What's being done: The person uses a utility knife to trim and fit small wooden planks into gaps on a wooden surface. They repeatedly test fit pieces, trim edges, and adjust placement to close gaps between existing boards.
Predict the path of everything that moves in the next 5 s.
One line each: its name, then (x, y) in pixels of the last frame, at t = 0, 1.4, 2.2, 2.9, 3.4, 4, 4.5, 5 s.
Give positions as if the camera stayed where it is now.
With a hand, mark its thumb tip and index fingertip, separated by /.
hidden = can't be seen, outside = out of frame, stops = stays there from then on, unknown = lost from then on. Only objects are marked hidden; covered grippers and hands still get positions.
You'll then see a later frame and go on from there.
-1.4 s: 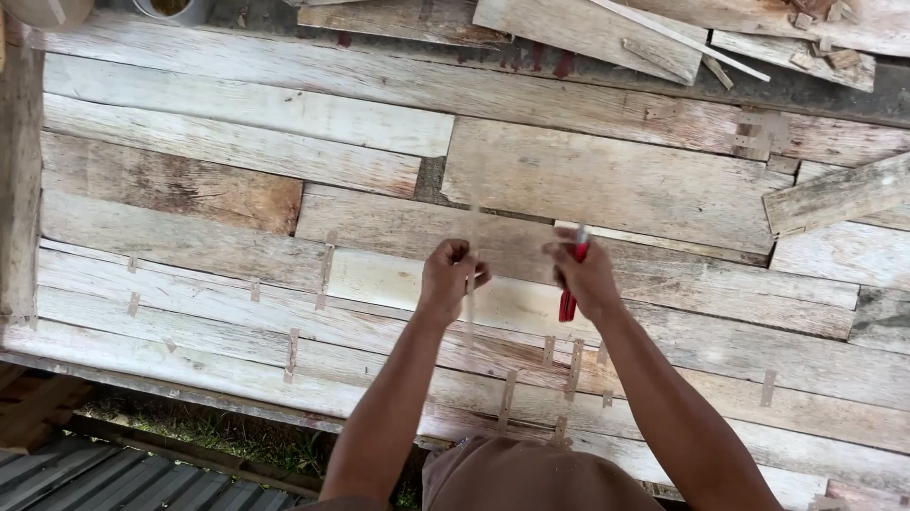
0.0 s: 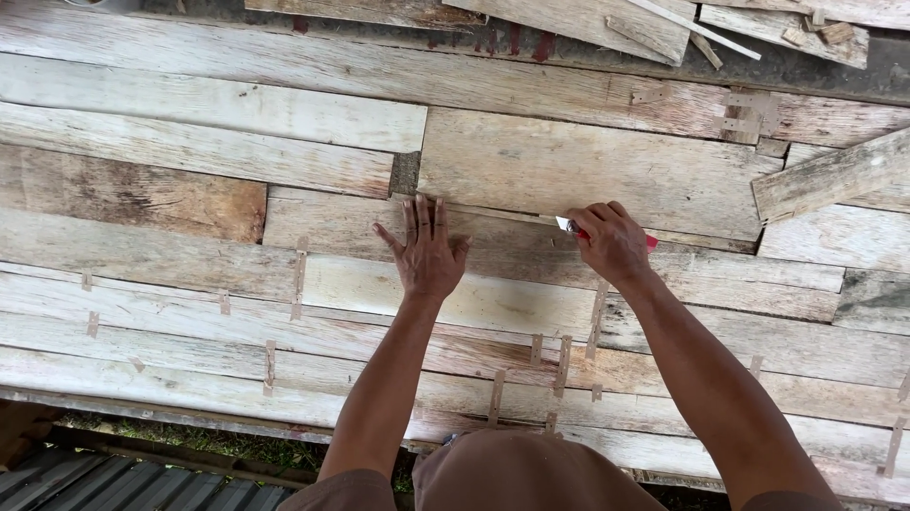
red utility knife: (604, 233) (589, 227) (560, 266) (541, 273) (536, 278) (570, 240) (575, 244) (577, 279)
thin tan wood strip: (491, 213) (494, 212) (478, 211) (462, 208) (465, 209) (528, 219) (535, 232) (451, 284)
left hand: (468, 240)/(439, 198) (471, 238)/(459, 201) (529, 218)/(521, 218) (525, 212)/(521, 213) (530, 213)/(520, 219) (529, 216)/(518, 221) (538, 232)/(527, 239) (531, 266)/(528, 268)
right hand: (576, 232)/(569, 217) (562, 224)/(567, 213) (537, 235)/(548, 246) (532, 239)/(534, 249) (527, 242)/(528, 252) (553, 234)/(559, 228) (564, 248)/(568, 235) (551, 277)/(560, 273)

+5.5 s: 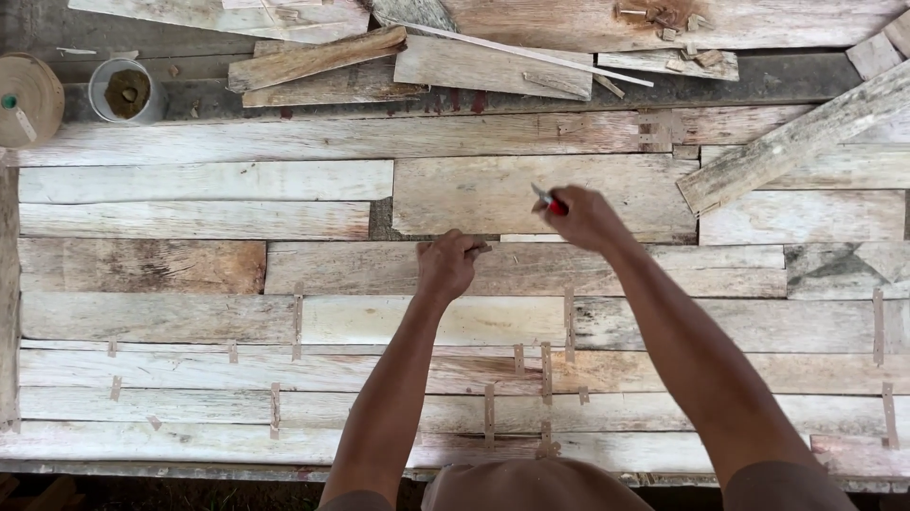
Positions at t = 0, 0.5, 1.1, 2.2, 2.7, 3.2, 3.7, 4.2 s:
red utility knife: (562, 209) (524, 239) (515, 234) (514, 235) (513, 233) (513, 233) (588, 232) (694, 254)
thin tan wood strip: (476, 250) (493, 243) (494, 243) (453, 244) (451, 243) (470, 243) (454, 242) (454, 242)
left hand: (477, 250)/(479, 246) (485, 233)/(482, 241) (489, 235)/(486, 243) (392, 249)/(370, 238) (390, 248)/(373, 237) (465, 236)/(449, 202) (497, 235)/(487, 198) (522, 239)/(517, 205)
right hand: (540, 221)/(546, 214) (513, 242)/(517, 235) (505, 239)/(513, 241) (500, 243)/(511, 241) (501, 244)/(509, 241) (503, 244)/(509, 240) (573, 232)/(573, 225) (681, 246)/(699, 239)

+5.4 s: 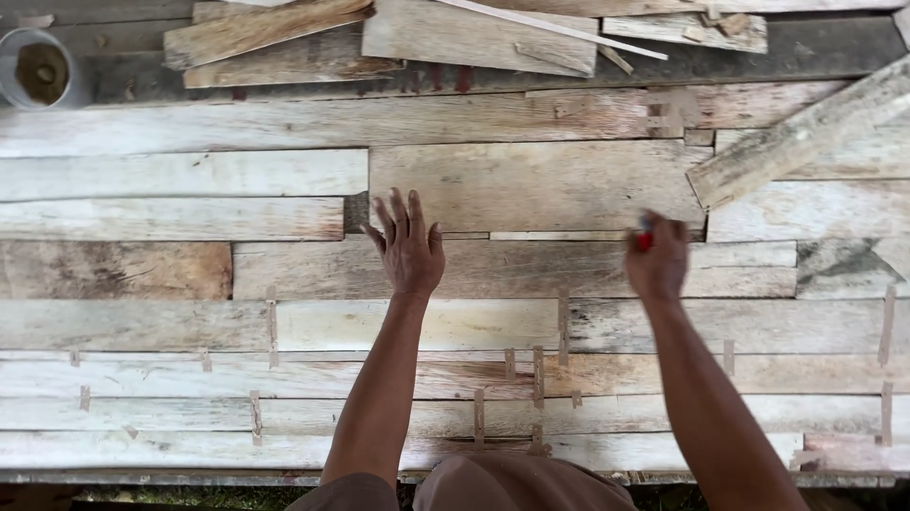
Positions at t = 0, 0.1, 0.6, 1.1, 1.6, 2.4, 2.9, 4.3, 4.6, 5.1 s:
red utility knife: (644, 238) (577, 241) (508, 241) (502, 236) (501, 236) (502, 228) (501, 227) (510, 297) (516, 292) (637, 338)
left hand: (438, 223)/(414, 191) (435, 229)/(398, 196) (395, 234)/(337, 222) (385, 239)/(343, 239) (379, 241)/(342, 240) (370, 243)/(331, 239) (366, 264)/(330, 241) (361, 278)/(327, 246) (362, 275)/(324, 251) (418, 284)/(384, 252)
right hand: (627, 237)/(640, 217) (566, 240)/(573, 214) (484, 240)/(492, 214) (481, 240)/(493, 214) (480, 240)/(493, 213) (486, 237)/(495, 211) (486, 237)/(496, 209) (493, 282)/(497, 261) (496, 283)/(507, 253) (625, 315)/(640, 289)

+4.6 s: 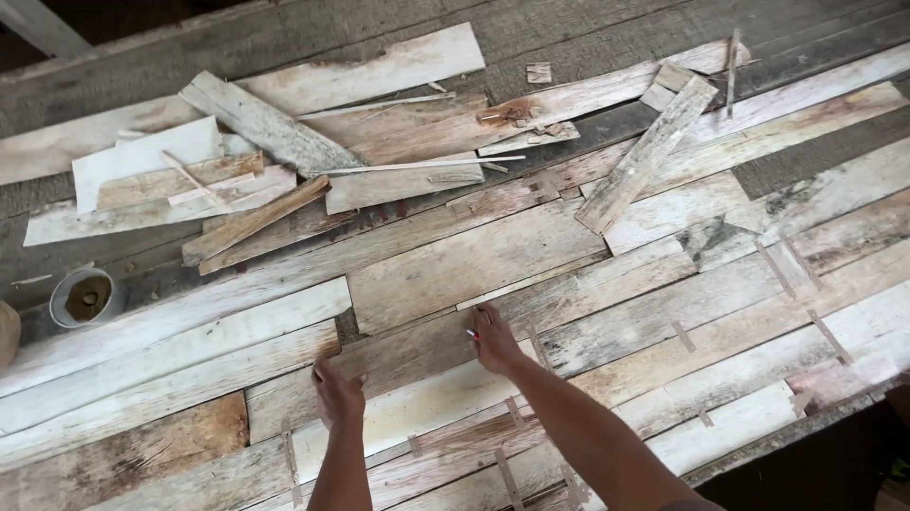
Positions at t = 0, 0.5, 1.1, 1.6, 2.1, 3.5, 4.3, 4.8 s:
red utility knife: (491, 342) (599, 341) (714, 215) (711, 151) (706, 147) (666, 289) (495, 457) (418, 472)
long weathered plank with dark stains: (647, 153) (647, 153) (647, 153) (647, 153) (653, 151) (598, 114) stops
small square wood piece: (658, 97) (658, 97) (658, 97) (658, 97) (657, 87) (608, 280) (427, 479) (316, 493)
left hand: (362, 375)/(325, 364) (409, 358)/(374, 340) (615, 212)/(586, 191) (669, 104)/(647, 87) (659, 82)/(654, 79) (608, 293)/(597, 280) (428, 509)/(417, 489) outside/(305, 510)
right hand: (472, 340)/(472, 314) (579, 325)/(582, 303) (698, 197)/(696, 180) (701, 131)/(697, 124) (692, 128)/(691, 126) (631, 279)/(631, 262) (473, 449)/(459, 437) (386, 476)/(380, 442)

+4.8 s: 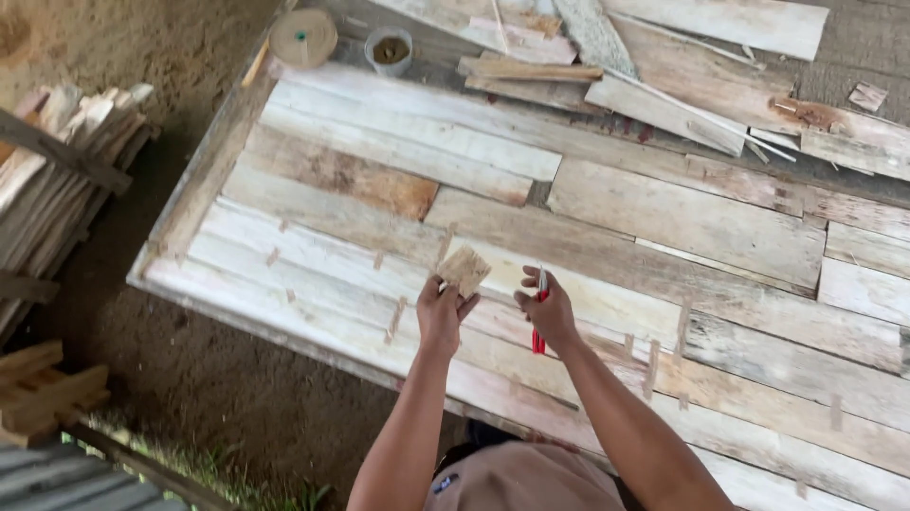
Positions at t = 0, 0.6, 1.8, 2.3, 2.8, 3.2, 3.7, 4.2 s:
red utility knife: (540, 312) (549, 301) (538, 243) (540, 240) (536, 235) (531, 239) (530, 251) (524, 239)
small square wood piece: (464, 270) (524, 249) (530, 193) (535, 178) (535, 177) (530, 192) (528, 202) (526, 198)
left hand: (453, 287)/(449, 275) (497, 241)/(499, 244) (516, 203)/(510, 201) (520, 188)/(516, 186) (521, 187)/(518, 185) (516, 204)/(513, 200) (513, 211)/(510, 208) (512, 197)/(517, 186)
right hand: (518, 296)/(527, 272) (535, 267)/(538, 273) (534, 214)/(539, 219) (537, 212)/(540, 217) (537, 209)/(540, 215) (536, 213)/(531, 222) (534, 226)/(530, 236) (523, 212)/(524, 227)

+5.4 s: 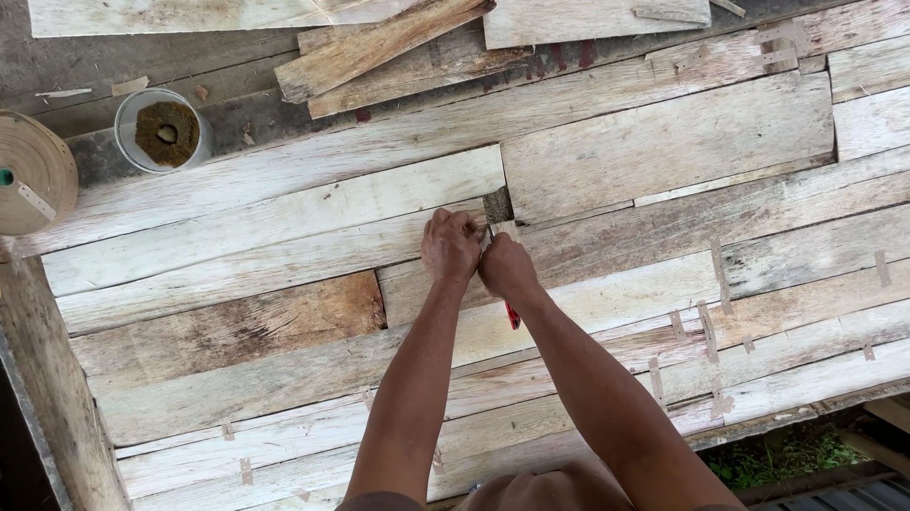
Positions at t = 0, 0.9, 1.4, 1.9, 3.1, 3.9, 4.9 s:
red utility knife: (503, 281) (505, 293) (509, 300) (514, 302) (544, 325) (534, 309) (567, 326)
small square wood piece: (492, 238) (494, 243) (496, 244) (498, 244) (498, 248) (505, 260) (534, 283)
left hand: (482, 233)/(472, 232) (482, 236)/(473, 238) (480, 237)/(496, 238) (478, 235)/(497, 238) (479, 239)/(496, 229) (484, 269)/(490, 267) (517, 287)/(519, 295)
right hand: (488, 250)/(495, 257) (492, 264)/(497, 269) (493, 268)/(499, 272) (499, 270)/(500, 274) (518, 293)/(521, 301) (508, 282)/(512, 278) (535, 300)/(549, 294)

